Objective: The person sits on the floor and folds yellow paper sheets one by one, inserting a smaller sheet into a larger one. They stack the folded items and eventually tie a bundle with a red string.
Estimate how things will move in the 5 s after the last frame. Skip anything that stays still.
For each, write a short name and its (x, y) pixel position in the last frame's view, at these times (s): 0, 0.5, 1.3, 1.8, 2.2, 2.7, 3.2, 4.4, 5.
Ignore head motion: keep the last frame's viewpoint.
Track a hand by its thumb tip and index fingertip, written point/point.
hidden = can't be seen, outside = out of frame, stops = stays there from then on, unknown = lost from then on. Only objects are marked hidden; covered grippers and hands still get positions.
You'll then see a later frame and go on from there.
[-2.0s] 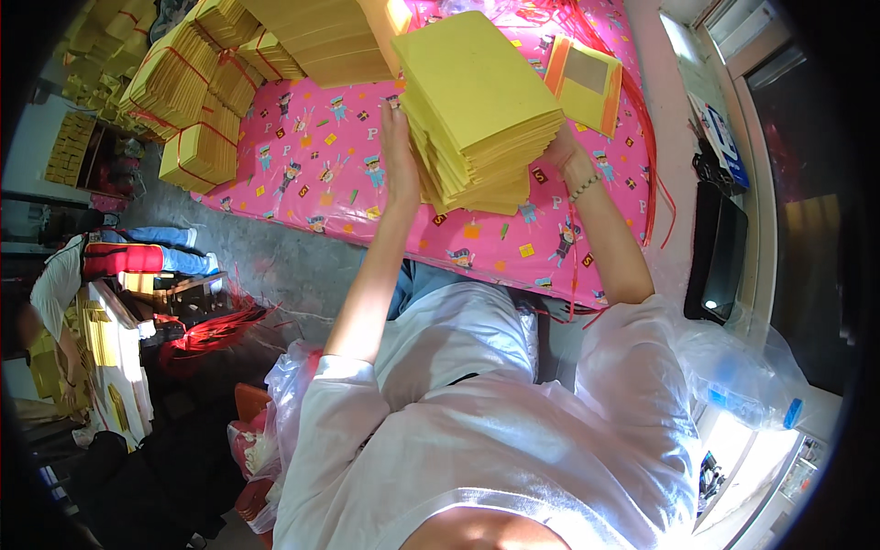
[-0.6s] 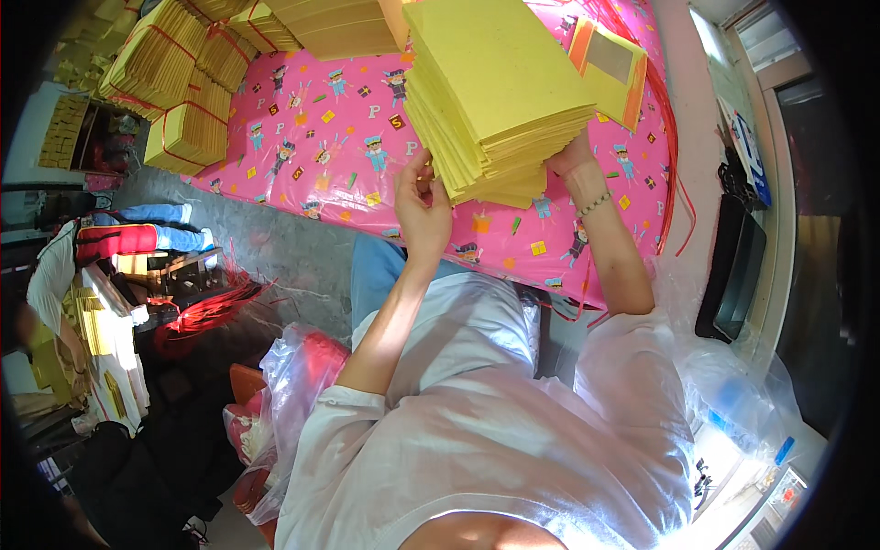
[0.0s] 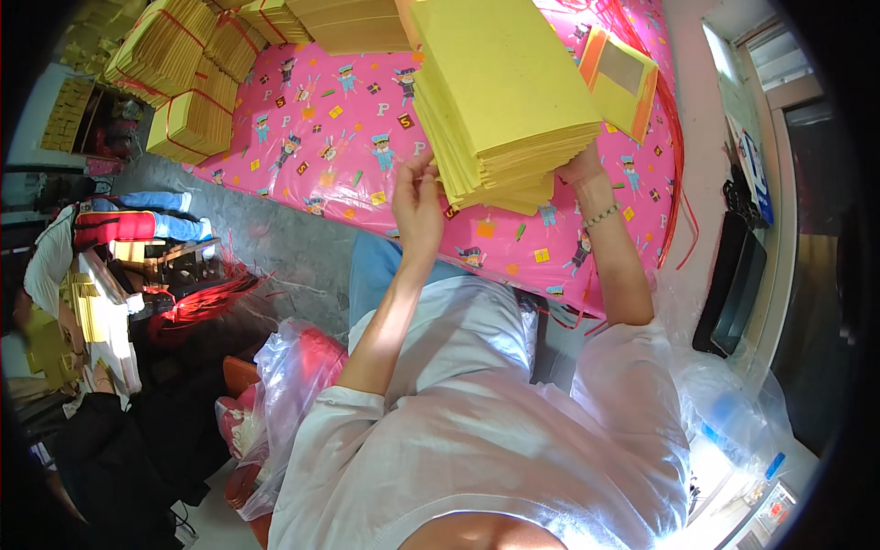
left hand: (430, 172)/(432, 153) (420, 122)/(417, 96) (413, 123)/(431, 93) (397, 112)/(404, 89) (407, 80)/(416, 63) (408, 77)/(413, 56) (409, 75)/(410, 53) (419, 133)/(432, 126) unknown
right hand: (570, 101)/(538, 96) (578, 115)/(543, 102) (555, 122)/(537, 116) (573, 115)/(549, 107) (580, 96)/(557, 87) (582, 100)/(558, 93) (578, 103)/(552, 97) (564, 117)/(537, 114) (514, 224)/(518, 224)

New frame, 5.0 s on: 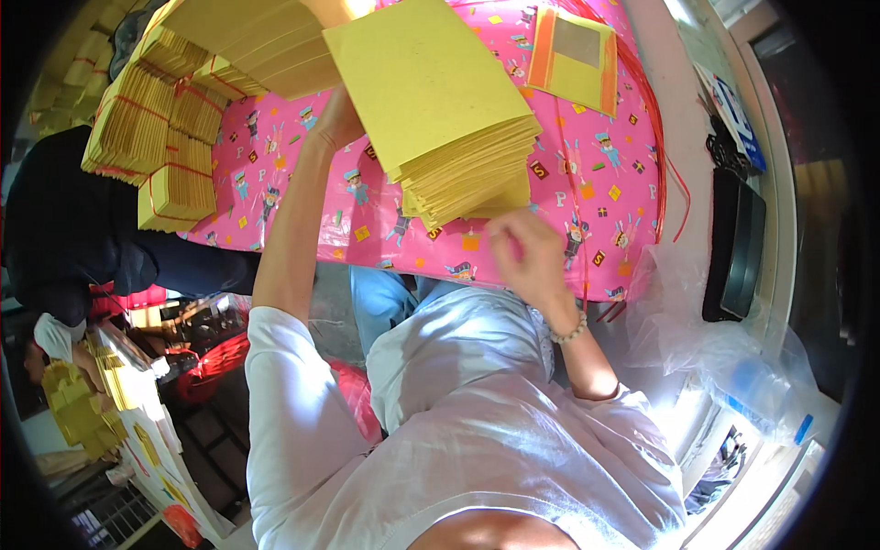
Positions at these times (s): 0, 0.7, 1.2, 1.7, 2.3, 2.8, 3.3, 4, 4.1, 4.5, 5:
stack of folded yellow paper sheets: (446, 102) (432, 108) (429, 111) (427, 110) (424, 109) (432, 106) (433, 109) (440, 105) (439, 103) (441, 104) (431, 104)
right hand: (496, 232)/(499, 231) (469, 231)/(474, 224) (468, 234)/(468, 222) (463, 233)/(458, 219) (465, 227)/(463, 216) (461, 231)/(465, 222) (456, 225)/(459, 218) (500, 185)/(546, 128) (476, 200)/(524, 125) (461, 204)/(501, 130) (465, 201)/(494, 126)

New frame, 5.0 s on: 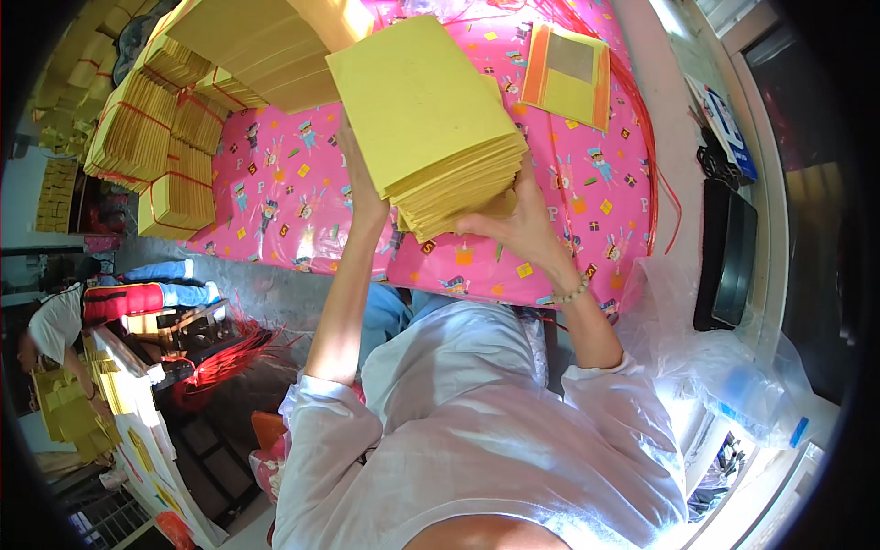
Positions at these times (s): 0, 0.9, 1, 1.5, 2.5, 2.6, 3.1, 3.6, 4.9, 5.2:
red plastic string: hidden hidden hidden hidden hidden hidden hidden hidden (553, 155) (584, 122)
left hand: (369, 141)/(359, 105) (367, 155)/(391, 144) (366, 153)/(390, 142) (376, 164)/(402, 152) (340, 82)/(380, 78) (343, 86)/(382, 86) (337, 85)/(380, 81) (342, 112)/(343, 73) (301, 157)/(306, 126) (321, 189)/(362, 144)
right hand: (462, 216)/(492, 144) (502, 84)/(474, 83) (500, 87)/(476, 86) (517, 89)/(480, 92) (439, 238)/(445, 234) (436, 237)/(442, 234) (470, 241)/(475, 238) (504, 71)/(471, 55) (536, 149)/(543, 154) (587, 94)/(582, 102)

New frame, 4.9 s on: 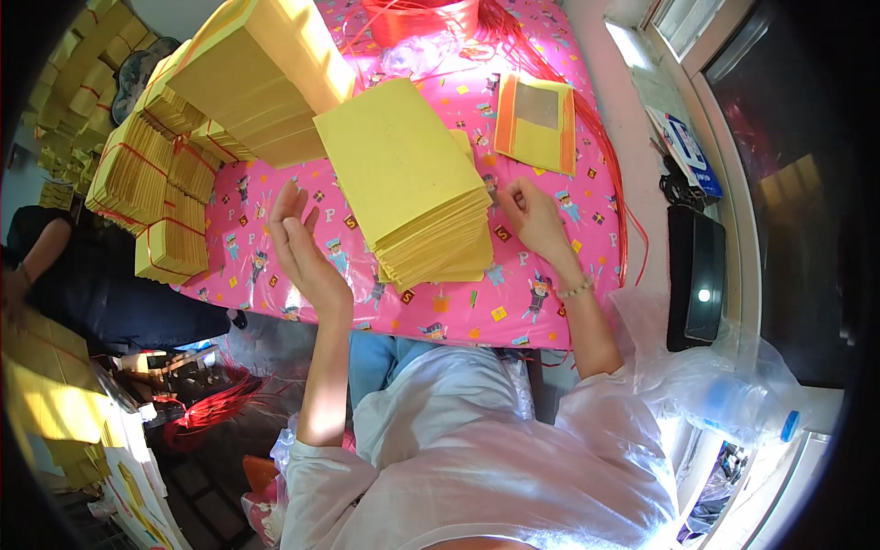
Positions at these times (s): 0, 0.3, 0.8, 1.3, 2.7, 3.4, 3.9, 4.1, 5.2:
stack of folded yellow paper sheets: (408, 176) (408, 176) (408, 176) (408, 176) (408, 176) (407, 182) (417, 192) (418, 194) (402, 174)
red plastic string: (520, 201) (531, 173) (592, 208) (638, 174) (398, 146) (417, 167) (434, 192) (432, 202) (439, 257)
left hand: (286, 217)/(291, 186) (303, 250)/(336, 210) (552, 314)/(556, 294) (583, 365)/(580, 361) (306, 189)/(325, 177) (349, 243)/(360, 242) (370, 241)/(387, 257) (378, 240)/(393, 256) (325, 173)/(345, 173)
right hand: (503, 196)/(511, 200) (532, 146)/(529, 154) (612, 157)/(617, 145) (782, 188)/(787, 193) (486, 103)/(490, 99) (477, 148)/(463, 157) (467, 178)/(459, 178) (466, 182)/(455, 179) (474, 144)/(465, 142)

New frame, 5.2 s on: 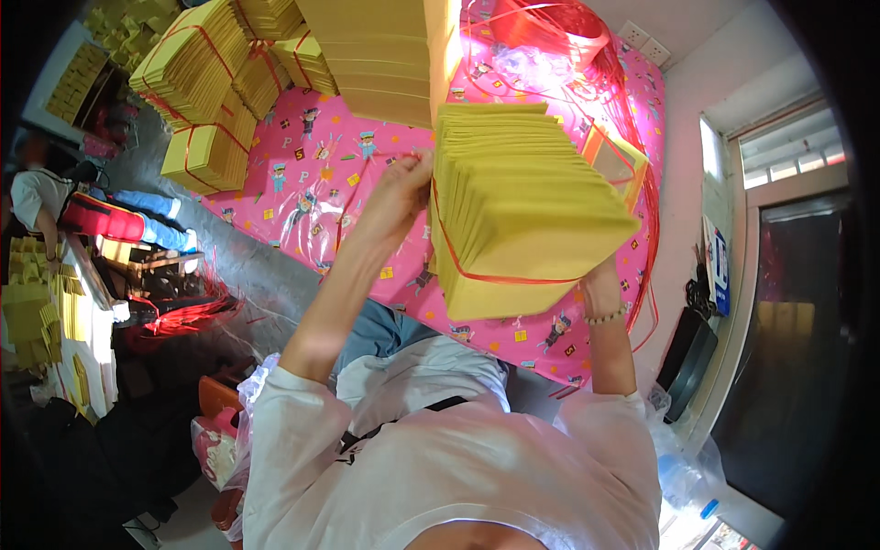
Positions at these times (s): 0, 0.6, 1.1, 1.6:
stack of folded yellow paper sheets: (525, 209) (516, 213) (549, 249) (549, 249)
red plastic string: (506, 279) (443, 231) (537, 177) (551, 171)
left hand: (429, 155)/(447, 163) (474, 220)/(490, 221) (507, 199)/(512, 194) (513, 182)/(520, 177)
right hand: (573, 195)/(565, 188) (552, 169)/(544, 169) (575, 155)/(570, 146) (546, 207)/(551, 192)

